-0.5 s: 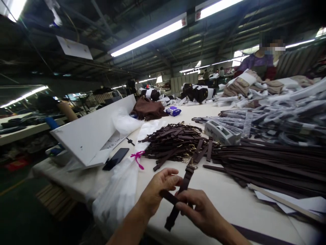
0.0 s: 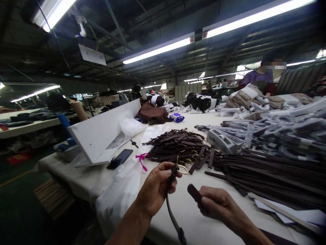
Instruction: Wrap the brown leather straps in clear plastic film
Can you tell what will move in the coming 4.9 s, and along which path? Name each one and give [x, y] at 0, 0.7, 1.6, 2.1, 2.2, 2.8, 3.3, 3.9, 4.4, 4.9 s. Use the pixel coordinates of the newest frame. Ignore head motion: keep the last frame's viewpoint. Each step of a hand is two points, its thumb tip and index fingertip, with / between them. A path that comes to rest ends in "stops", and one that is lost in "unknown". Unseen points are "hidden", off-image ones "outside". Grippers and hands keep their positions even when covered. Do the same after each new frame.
long brown leather strap: [200, 199] [274, 231] outside outside outside [278, 231] outside outside outside outside
short brown strap with buckle: [170, 203] [185, 222] [179, 233] [179, 232] [178, 235] [179, 173] [193, 177] [199, 178] [200, 180] [200, 181]
left hand: [173, 172]/[174, 167] [210, 191]/[205, 197] [210, 199]/[207, 206] [208, 199]/[207, 204] [207, 201]/[206, 205] [211, 196]/[208, 193] [209, 199]/[212, 208] [209, 204]/[211, 216] [206, 212]/[210, 221] [208, 213]/[213, 217]
right hand: [198, 202]/[199, 214] [208, 186]/[198, 175] [228, 182]/[218, 183] [228, 186]/[218, 185] [229, 187]/[219, 186] [215, 200]/[216, 195] [214, 183]/[210, 184] [211, 198]/[219, 212] [208, 189]/[206, 191] [206, 156]/[205, 154]

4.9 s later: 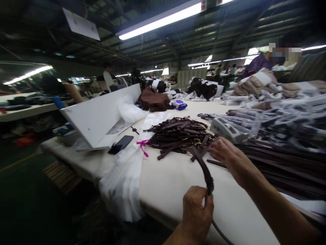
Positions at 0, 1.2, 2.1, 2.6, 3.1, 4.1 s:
long brown leather strap: [220, 233] [214, 188] [229, 231] [178, 240] outside [204, 225]
short brown strap with buckle: [204, 168] [207, 156] [190, 173] [176, 176] [174, 214] [177, 206]
clear plastic film sleeve: hidden [123, 171] [39, 215] [144, 190] [66, 223] [134, 189]
left hand: [211, 198]/[216, 203] [129, 158]/[129, 163] [9, 167]/[9, 164] [131, 151]/[130, 142] [49, 152]/[41, 144] [87, 140]/[88, 134]
right hand: [215, 143]/[212, 142] [201, 165]/[203, 169] [198, 192]/[197, 191] [154, 227]/[166, 210] [175, 233]/[170, 223] outside/[197, 232]

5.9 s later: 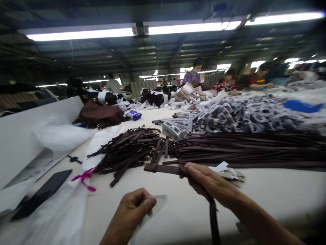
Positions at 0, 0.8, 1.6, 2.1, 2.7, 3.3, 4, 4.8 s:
long brown leather strap: [214, 221] [234, 235] [235, 233] hidden hidden hidden [190, 238] [182, 244]
short brown strap with buckle: [169, 169] [195, 211] [196, 225] [192, 235] [181, 235] [170, 235] outside outside
clear plastic film sleeve: [150, 210] [147, 239] outside outside [186, 243] [164, 237] outside outside
left hand: [157, 198]/[149, 212] [157, 213]/[156, 228] [170, 237]/[173, 240] outside [186, 233]/outside [179, 234]/[181, 228] outside outside
right hand: [186, 169]/[183, 183] [219, 211]/[215, 214] [216, 219]/[217, 228] [209, 225]/[218, 237] [192, 232]/[197, 240] [187, 238]/[187, 237] [190, 243]/[192, 243] outside

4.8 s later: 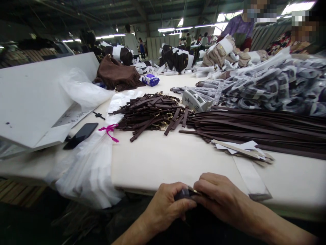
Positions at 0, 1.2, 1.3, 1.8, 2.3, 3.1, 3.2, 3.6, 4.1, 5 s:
long brown leather strap: [196, 193] [185, 189] [180, 185] [140, 178] [77, 206] outside outside outside outside outside
clear plastic film sleeve: [182, 195] [166, 199] [164, 197] [92, 217] outside outside outside hidden [41, 240] [38, 244]
left hand: [196, 205]/[194, 204] [176, 198]/[175, 204] [173, 200]/[172, 204] [122, 201]/[124, 201] [67, 243]/[87, 225] outside/[85, 221] outside/[89, 217] unknown
right hand: [196, 196]/[202, 201] [190, 190]/[193, 183] [185, 187]/[189, 178] [147, 178]/[151, 159] [108, 189]/[123, 162] [91, 189]/[85, 182] [88, 192]/[81, 187] unknown

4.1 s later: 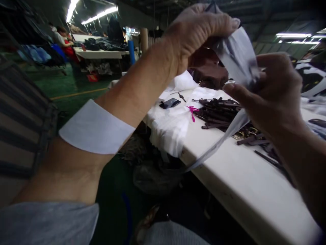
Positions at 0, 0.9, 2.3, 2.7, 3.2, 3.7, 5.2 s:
long brown leather strap: [227, 135] [228, 134] [242, 141] [226, 134] [258, 138] [257, 155] [223, 152]
clear plastic film sleeve: [232, 128] [227, 129] [242, 141] [226, 134] [258, 138] [257, 155] [223, 152]
left hand: [237, 20]/[231, 30] [267, 59]/[292, 41] [220, 140]/[213, 137] [252, 84]/[279, 110] [243, 64]/[246, 85] [244, 156]/[235, 144] [243, 130]/[245, 139]
right hand: [229, 84]/[242, 67] [214, 148]/[204, 148] [281, 139]/[248, 132] [207, 137]/[196, 136] unknown

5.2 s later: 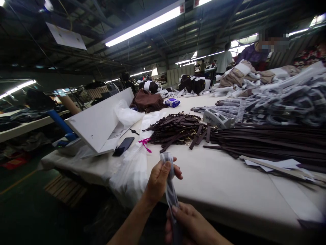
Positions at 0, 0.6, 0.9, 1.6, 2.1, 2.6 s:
long brown leather strap: [171, 191] [185, 194] [186, 192] [201, 183] [211, 177] [208, 176]
clear plastic film sleeve: [171, 191] [185, 194] [186, 192] [201, 183] [211, 177] [208, 176]
left hand: [169, 162]/[178, 165] [194, 215]/[188, 204] [199, 217]/[189, 207] unknown
right hand: [172, 205]/[169, 217] [193, 198]/[199, 215] [204, 209]/[204, 213] unknown

